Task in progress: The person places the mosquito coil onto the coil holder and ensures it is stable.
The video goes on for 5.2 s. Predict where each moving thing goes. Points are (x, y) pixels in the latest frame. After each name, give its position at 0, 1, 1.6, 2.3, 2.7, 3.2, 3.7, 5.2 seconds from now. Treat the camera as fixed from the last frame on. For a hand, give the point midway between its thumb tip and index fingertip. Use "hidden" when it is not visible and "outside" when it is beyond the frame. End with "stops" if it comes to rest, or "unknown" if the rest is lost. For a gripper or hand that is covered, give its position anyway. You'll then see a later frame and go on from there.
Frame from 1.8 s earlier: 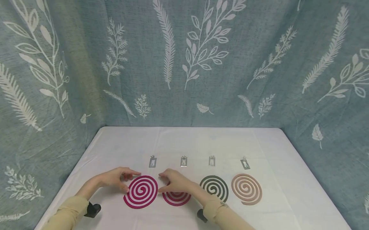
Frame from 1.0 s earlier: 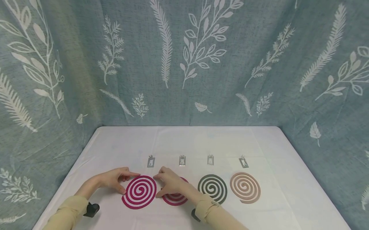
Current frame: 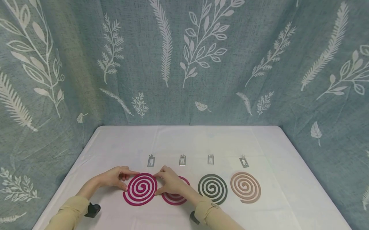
magenta spiral mosquito coil: (141, 188) (141, 185) (142, 176) (143, 164) (144, 158) (144, 151) (145, 143) (148, 149)
left hand: (130, 179) (129, 176) (128, 168) (127, 157) (127, 153) (127, 146) (126, 142) (132, 148)
right hand: (147, 183) (148, 179) (150, 169) (154, 158) (155, 154) (154, 147) (155, 142) (156, 150)

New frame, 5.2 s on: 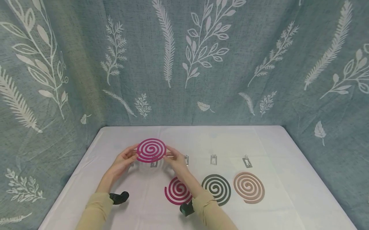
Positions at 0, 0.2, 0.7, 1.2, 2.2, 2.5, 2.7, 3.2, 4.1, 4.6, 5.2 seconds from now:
magenta spiral mosquito coil: (151, 150) (152, 151) (153, 152) (154, 153) (154, 156) stops
left hand: (135, 149) (135, 149) (136, 151) (137, 153) (137, 155) stops
right hand: (158, 151) (158, 150) (160, 153) (161, 154) (160, 155) stops

